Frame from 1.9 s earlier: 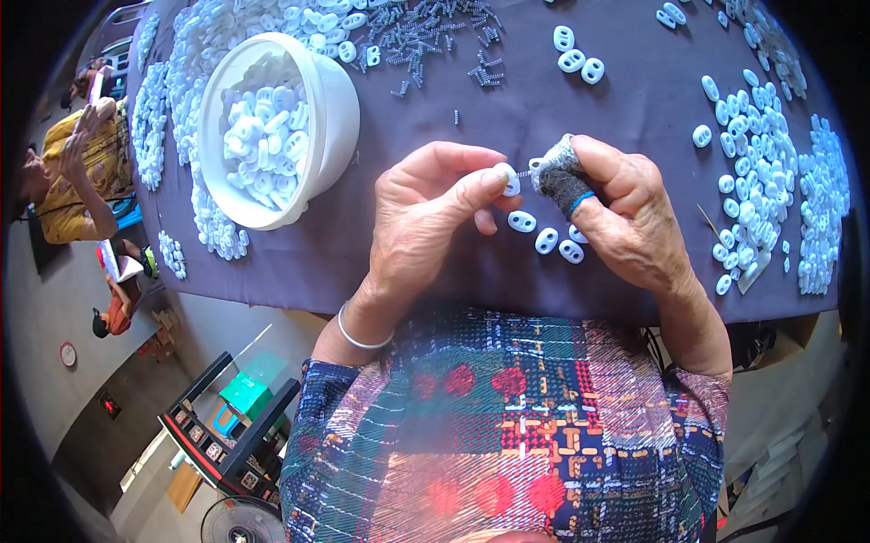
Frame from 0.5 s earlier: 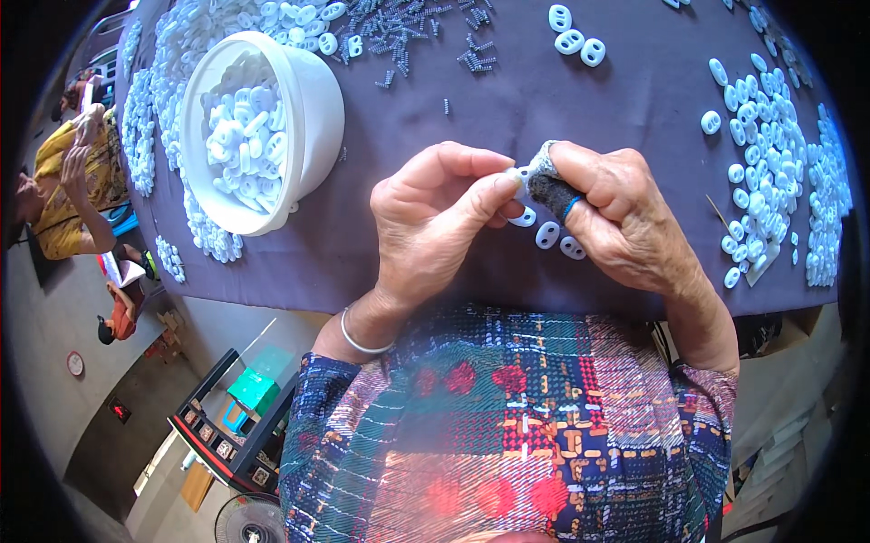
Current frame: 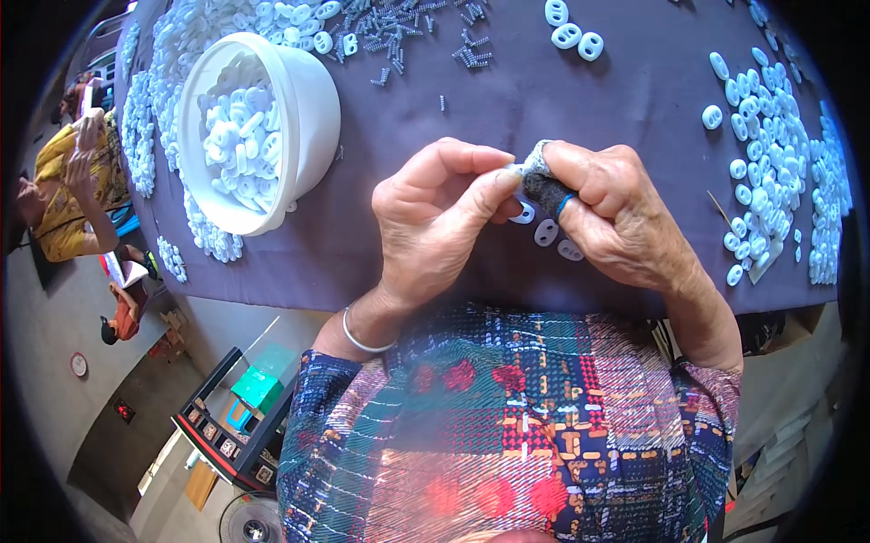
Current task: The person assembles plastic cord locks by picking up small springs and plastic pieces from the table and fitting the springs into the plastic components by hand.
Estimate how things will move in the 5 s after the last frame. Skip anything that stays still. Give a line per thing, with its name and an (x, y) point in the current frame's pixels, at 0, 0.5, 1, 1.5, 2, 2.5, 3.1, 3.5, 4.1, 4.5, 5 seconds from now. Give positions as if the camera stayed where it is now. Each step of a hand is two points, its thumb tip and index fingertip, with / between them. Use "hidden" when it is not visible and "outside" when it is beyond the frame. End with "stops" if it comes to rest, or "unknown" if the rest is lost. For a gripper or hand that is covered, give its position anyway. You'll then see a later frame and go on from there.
white oval cord lock housing: (518, 178) (520, 166) (523, 179) (519, 189) (521, 191) (526, 187) (525, 186) (529, 178) (514, 174) (495, 159) (502, 173)
white cord lock plunger: (527, 171) hidden hidden hidden hidden hidden hidden hidden (525, 164) (538, 149) (534, 155)
left hand: (510, 174)/(504, 158) (504, 165)/(502, 154) (509, 188)/(509, 175) (509, 191)/(509, 189) (513, 191)/(513, 191) (515, 188)/(515, 188) (515, 188)/(509, 189) (509, 180)/(509, 187) (511, 182)/(512, 169) (489, 162)/(494, 151) (490, 167)/(496, 154)
right hand: (563, 199)/(554, 190) (525, 200)/(543, 161) (537, 206)/(545, 178) (531, 211)/(541, 184) (532, 218)/(539, 191) (540, 212)/(542, 184) (540, 209)/(546, 188) (545, 203)/(544, 175) (555, 183)/(543, 181) (555, 157)/(549, 158) (550, 166)/(543, 160)

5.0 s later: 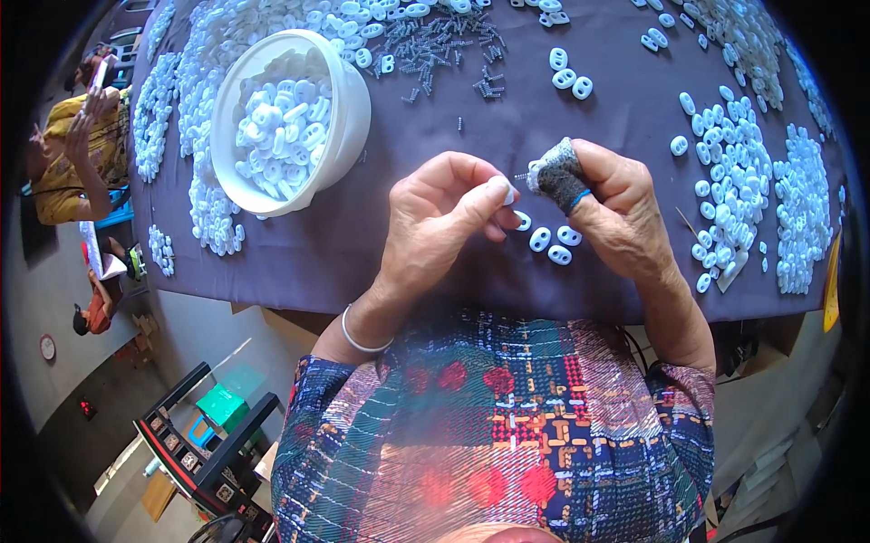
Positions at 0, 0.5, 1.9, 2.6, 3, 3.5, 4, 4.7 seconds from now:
white oval cord lock housing: (506, 190) (509, 191) (492, 186) hidden hidden hidden (481, 177) hidden
small metal spring: hidden hidden (505, 172) (511, 174) (475, 183) (475, 183) hidden hidden
left hand: (497, 183)/(500, 175) (505, 184)/(510, 178) (486, 168)/(497, 161) (513, 184)/(505, 180) (462, 155)/(476, 151) (461, 166)/(460, 146) (478, 173)/(474, 153) (507, 186)/(507, 182)

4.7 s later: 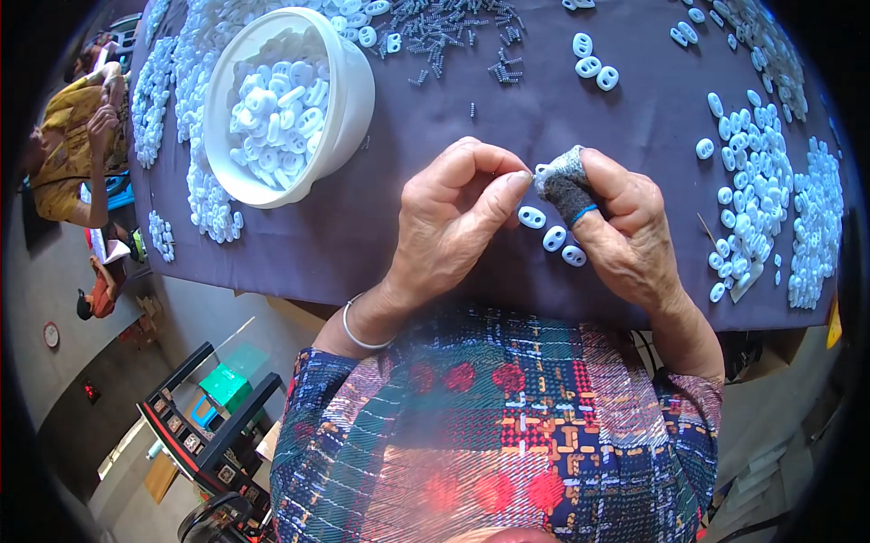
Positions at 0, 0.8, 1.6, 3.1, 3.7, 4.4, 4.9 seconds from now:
small metal spring: (533, 175) (531, 187) (531, 170) (528, 184) (526, 189) (526, 191) hidden
left hand: (522, 181)/(522, 176) (525, 192)/(524, 194) (504, 173)/(514, 164) (501, 178)/(504, 161) (500, 178)/(503, 165) (502, 181)/(504, 168) (509, 187)/(511, 173)
right hand: (568, 200)/(560, 187) (566, 212)/(559, 201) (572, 191)/(554, 187) (571, 214)/(564, 199) (572, 218)/(566, 204) (568, 213)/(564, 203) (568, 217)/(558, 205)

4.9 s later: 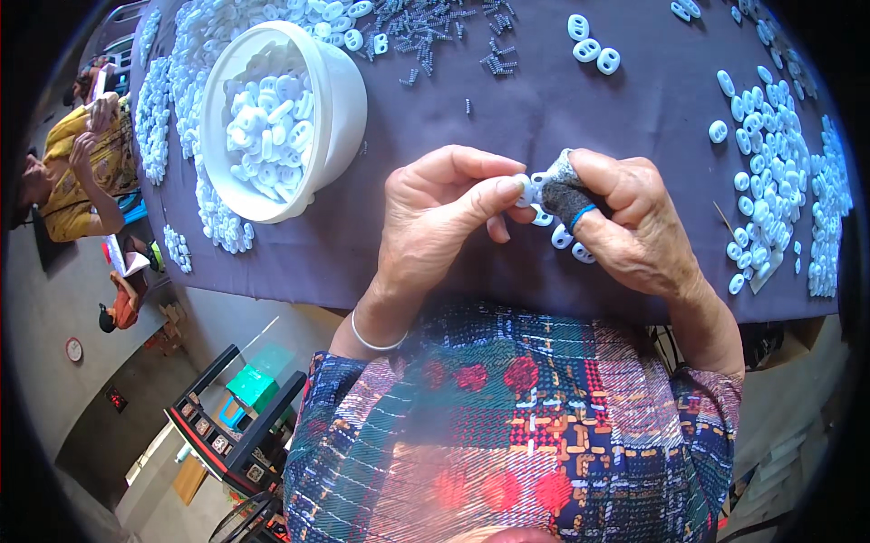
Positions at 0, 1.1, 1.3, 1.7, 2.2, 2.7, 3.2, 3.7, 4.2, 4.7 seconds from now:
white oval cord lock housing: (523, 190) (528, 196) (523, 199) (518, 201) (527, 179) (537, 200) (525, 219) (515, 217) (522, 203) (526, 196)
left hand: (513, 183)/(515, 168) (519, 192)/(518, 177) (514, 198)/(513, 181) (511, 199)/(509, 183) (511, 177)/(511, 163) (516, 201)/(517, 188) (511, 225)/(519, 226) (503, 221)/(511, 216) (509, 205)/(516, 206) (513, 203)/(516, 205)
right hand: (578, 211)/(567, 198) (578, 220)/(571, 206) (573, 223)/(561, 208) (567, 222)/(548, 210) (560, 205)/(560, 183) (542, 227)/(558, 199) (536, 236)/(552, 220) (522, 236)/(529, 210) (530, 225)/(541, 201) (537, 222)/(540, 195)

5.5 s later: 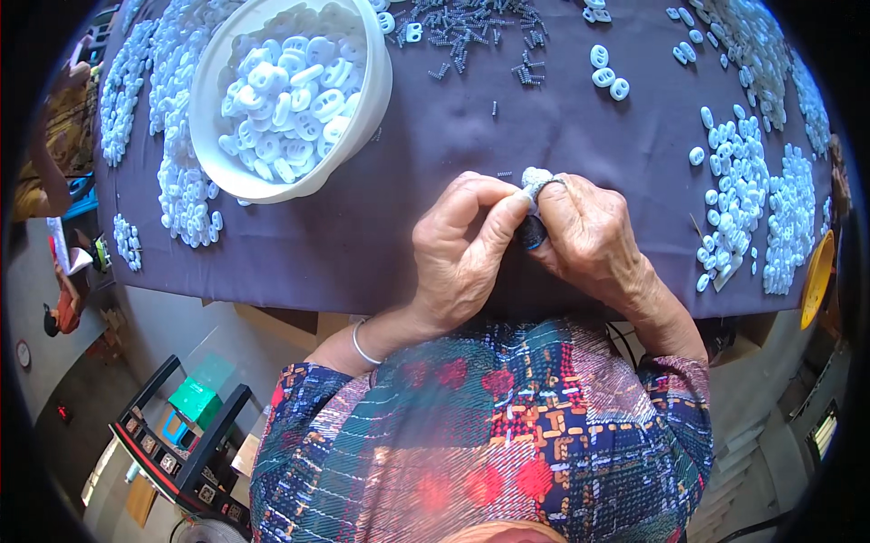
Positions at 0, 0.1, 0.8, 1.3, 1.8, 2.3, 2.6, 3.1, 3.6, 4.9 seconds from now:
white oval cord lock housing: (529, 198) (528, 197) (531, 194) (533, 203) (530, 205) (516, 169) (490, 164) (513, 188) (483, 200) hidden
white cord lock plunger: hidden hidden (537, 186) (558, 178) (556, 176) (565, 159) stops
left hand: (522, 205)/(518, 203) (522, 203)/(518, 201) (523, 198)/(526, 208) (523, 195)/(525, 209) (521, 196)/(524, 206) (518, 174)/(496, 173) (488, 158)/(467, 153) (513, 184)/(497, 189) (478, 189)/(469, 194) (519, 184)/(502, 171)
right hand: (534, 228)/(541, 199) (534, 227)/(541, 199) (553, 204)/(551, 194) (574, 178)/(564, 183) (574, 191)/(565, 181) (584, 170)/(588, 143) (579, 171)/(582, 145) (548, 209)/(548, 187) (574, 187)/(570, 163) (550, 138)/(543, 120)

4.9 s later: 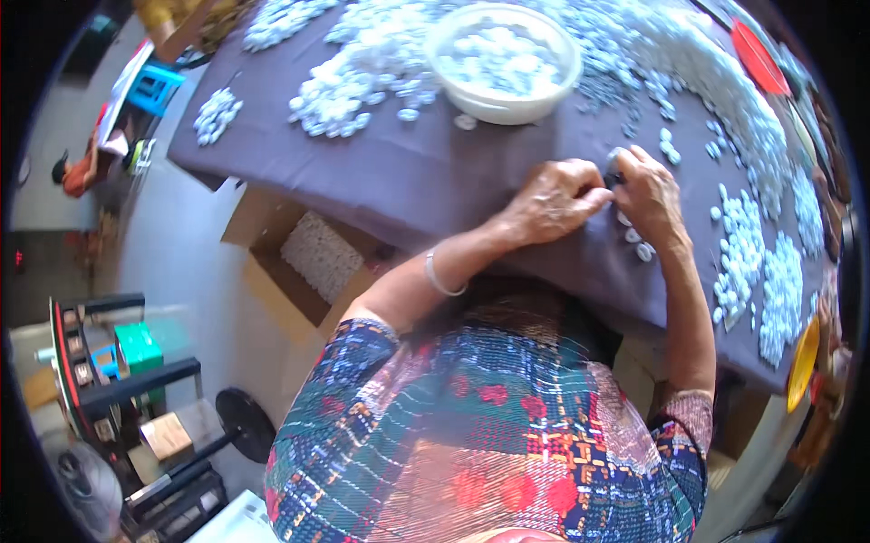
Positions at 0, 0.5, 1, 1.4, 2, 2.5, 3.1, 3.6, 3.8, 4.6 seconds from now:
left hand: (606, 196)/(592, 192) (614, 194)/(604, 186) (624, 196)/(611, 192) (623, 194)/(612, 190) (616, 190)/(603, 185) (616, 183)/(603, 180) (592, 183)/(580, 180) (581, 176)/(570, 178) stops
right hand: (623, 185)/(621, 170) (633, 183)/(633, 172) (652, 199)/(649, 181) (644, 184)/(638, 159) (630, 164)/(624, 145) (666, 160)/(656, 142) (679, 171)/(687, 163) (668, 170)/(675, 161) (665, 166)/(674, 160) (670, 158)/(685, 152)

